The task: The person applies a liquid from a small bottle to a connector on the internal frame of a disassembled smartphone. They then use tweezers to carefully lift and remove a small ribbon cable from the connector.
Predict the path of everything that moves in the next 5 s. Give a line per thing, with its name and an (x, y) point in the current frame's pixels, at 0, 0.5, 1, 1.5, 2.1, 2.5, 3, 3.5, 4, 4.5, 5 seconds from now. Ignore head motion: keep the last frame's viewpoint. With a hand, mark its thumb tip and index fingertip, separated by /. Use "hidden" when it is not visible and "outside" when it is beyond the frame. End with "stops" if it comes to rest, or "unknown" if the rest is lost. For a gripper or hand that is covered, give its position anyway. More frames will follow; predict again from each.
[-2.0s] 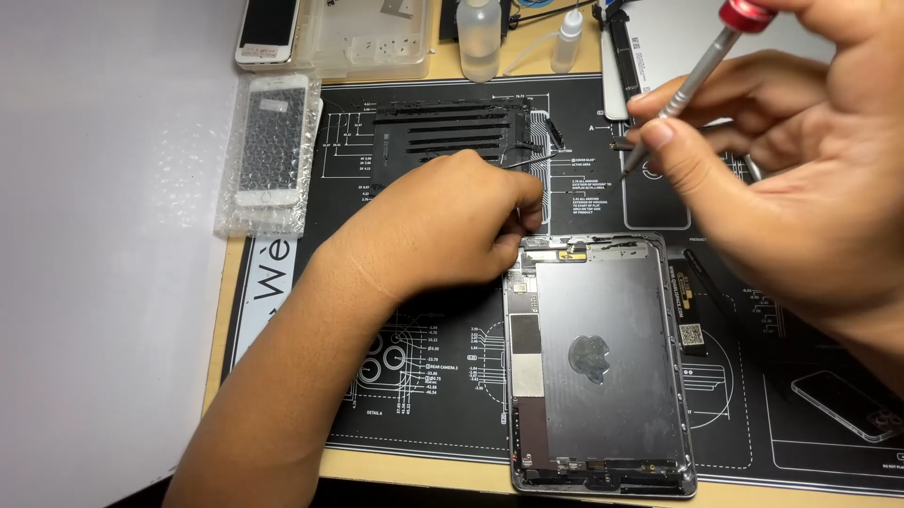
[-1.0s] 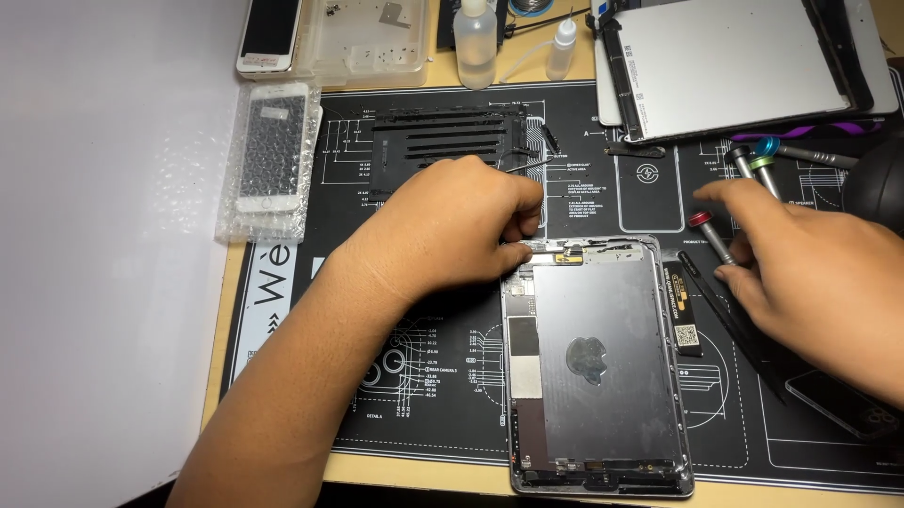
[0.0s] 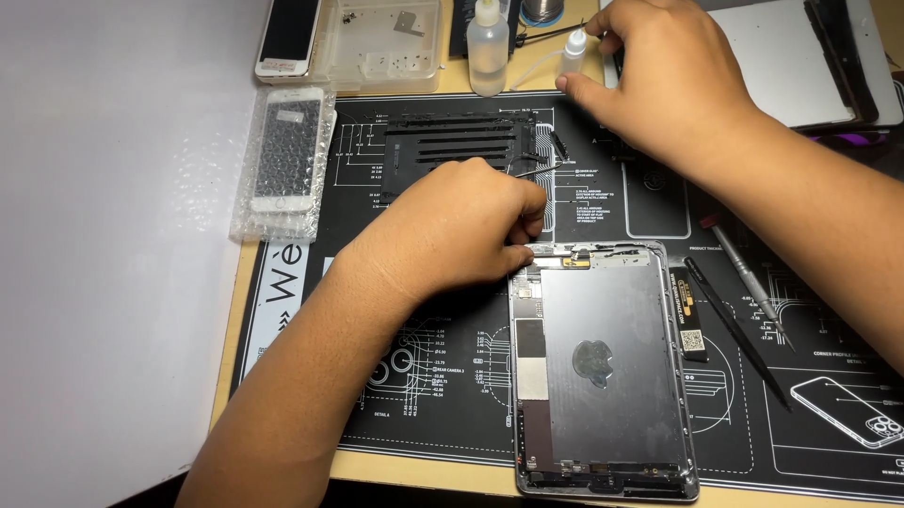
small clear dropper bottle with tethered cap: (572, 58) (584, 48) (645, 237) (626, 255) (643, 265) (625, 270) (613, 271) stops
left hand: (520, 250)/(525, 240) (526, 252)/(527, 251) (508, 236)/(499, 246) (521, 238)/(518, 254) (498, 238)/(507, 255) (498, 240)/(504, 259) (498, 244)/(504, 261) stops
right hand: (569, 80)/(592, 41) (579, 64)/(592, 49) (647, 246)/(619, 219) (621, 272)/(607, 226) (633, 273)/(629, 246) (616, 276)/(611, 252) (605, 284)/(599, 255) (593, 289)/(586, 256) stops

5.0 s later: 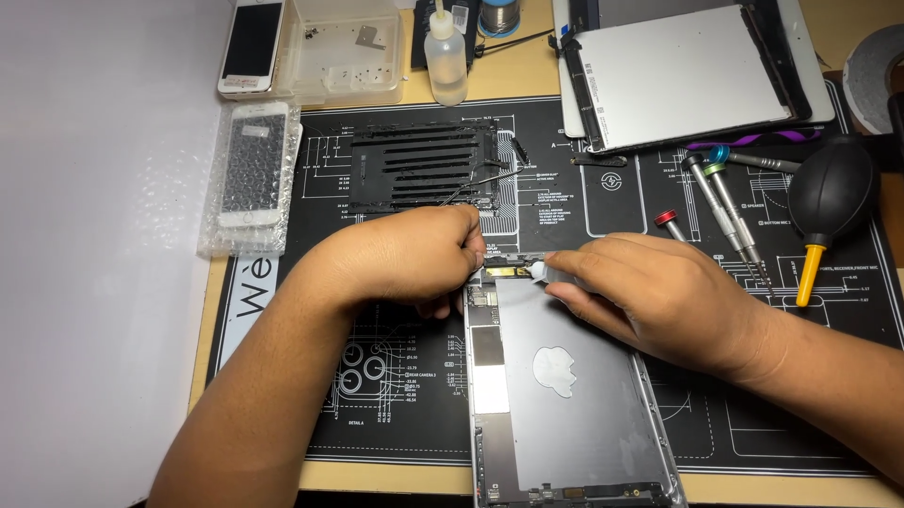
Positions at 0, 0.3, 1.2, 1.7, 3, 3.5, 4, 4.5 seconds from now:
small clear dropper bottle with tethered cap: (557, 275) (555, 273) (540, 273) (536, 273) (524, 276) (525, 277) (526, 276) (553, 253)
right hand: (551, 295)/(548, 261) (550, 295)/(547, 259) (535, 298)/(534, 256) (532, 298)/(532, 256) (526, 303)/(526, 265) (525, 295)/(517, 264) (527, 291)/(518, 261) (553, 262)/(539, 238)

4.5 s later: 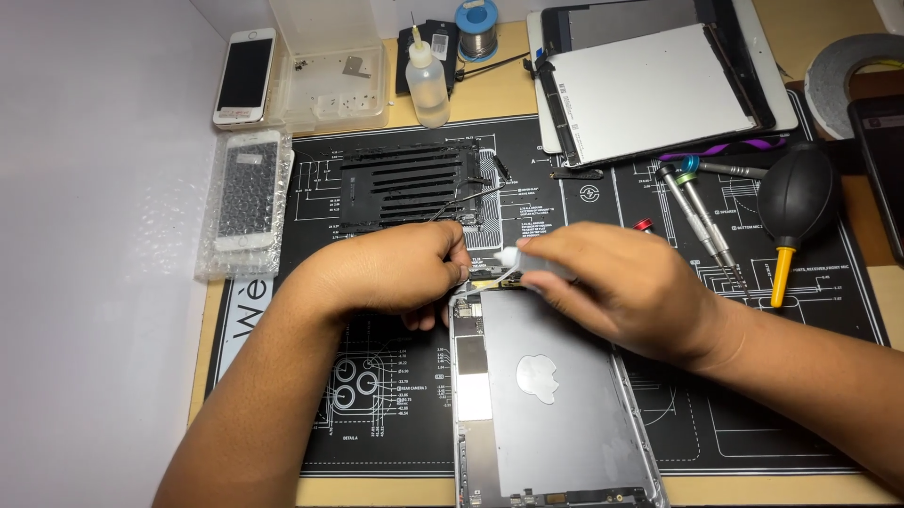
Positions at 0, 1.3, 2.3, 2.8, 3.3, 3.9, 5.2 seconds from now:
small clear dropper bottle with tethered cap: (533, 262) (509, 85) stops
opened silver tablet frame with Apple logo: (545, 382) (544, 381) (552, 373) (546, 368) (536, 366) (529, 381) (533, 385)
left hand: (457, 267)/(455, 289) (459, 267)/(458, 278) (461, 266)/(458, 278) (460, 266)/(459, 279) (466, 273)/(459, 286) (453, 288)/(463, 295) (467, 297)/(459, 305)
right hand: (530, 271)/(516, 249) (499, 95)/(504, 65) (604, 171)/(562, 164) (644, 376)/(636, 378) (644, 361)/(633, 373) (639, 385)/(627, 392) (636, 383)/(627, 393)

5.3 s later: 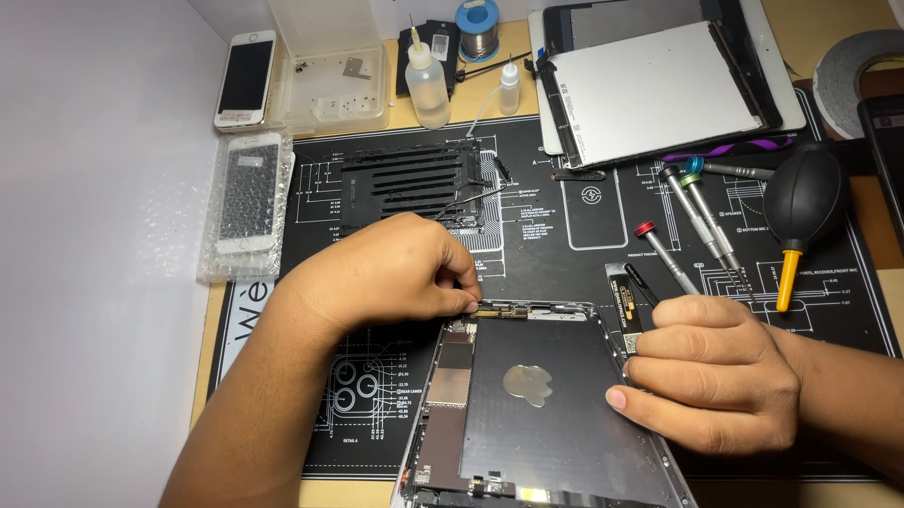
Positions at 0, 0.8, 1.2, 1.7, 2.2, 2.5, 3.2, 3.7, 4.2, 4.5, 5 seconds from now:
opened silver tablet frame with Apple logo: (530, 391) (534, 392) (533, 395) (534, 396) (531, 401) (531, 404) (528, 405) stops
left hand: (470, 301)/(470, 308) (456, 304)/(460, 314) (453, 306)/(462, 315) (447, 300)/(464, 312) (455, 304)/(460, 314) (450, 302)/(461, 307) (498, 296)/(471, 307) (492, 303)/(482, 314) (491, 298)/(474, 309) (493, 297)/(474, 306) (487, 300)/(492, 303)
right hand: (632, 387)/(624, 400) (631, 386)/(621, 393) (626, 393)/(619, 398) (627, 396)/(623, 400) (627, 408)/(620, 411) (627, 419)/(618, 414) (629, 430)/(611, 420) (629, 428)/(611, 419) (629, 441)/(606, 426) (627, 443)/(605, 429) (620, 437)/(607, 427)

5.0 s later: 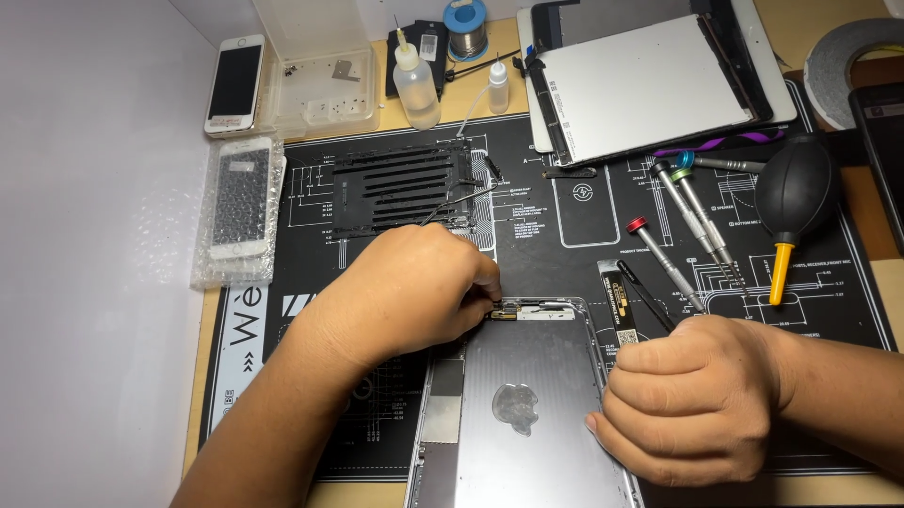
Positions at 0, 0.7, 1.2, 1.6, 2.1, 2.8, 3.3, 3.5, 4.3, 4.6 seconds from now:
left hand: (480, 300)/(486, 303) (465, 306)/(484, 309) (466, 298)/(495, 306) (464, 301)/(485, 294) (462, 306)/(485, 292) (465, 306)/(479, 301) (457, 297)/(488, 287) (456, 296)/(489, 286) (458, 308)/(483, 292) (457, 311)/(471, 295)
right hand: (611, 435)/(599, 425) (612, 440)/(600, 427) (613, 436)/(601, 426) (610, 441)/(601, 427) (600, 418)/(605, 414) (602, 411)/(604, 407) stops

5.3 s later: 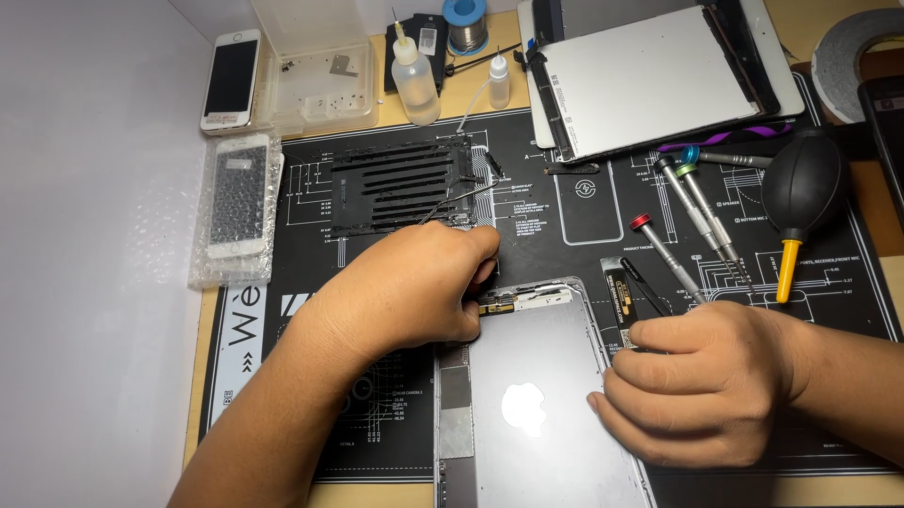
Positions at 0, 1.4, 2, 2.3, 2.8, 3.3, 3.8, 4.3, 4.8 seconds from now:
left hand: (460, 311)/(466, 286) (457, 312)/(476, 285) (473, 285)/(464, 298) (508, 329)/(491, 297) (492, 305)/(494, 297) (487, 318)/(495, 316) (486, 324)/(501, 307) (487, 319)/(500, 303) (492, 307)/(495, 286)
right hand: (599, 407)/(602, 404) (599, 388)/(604, 387) (596, 392)/(603, 386) (597, 388)/(604, 383) (598, 383)/(602, 381) (595, 387)/(603, 385) (593, 386)/(598, 384) (592, 391)/(599, 386) (592, 387)/(591, 379)

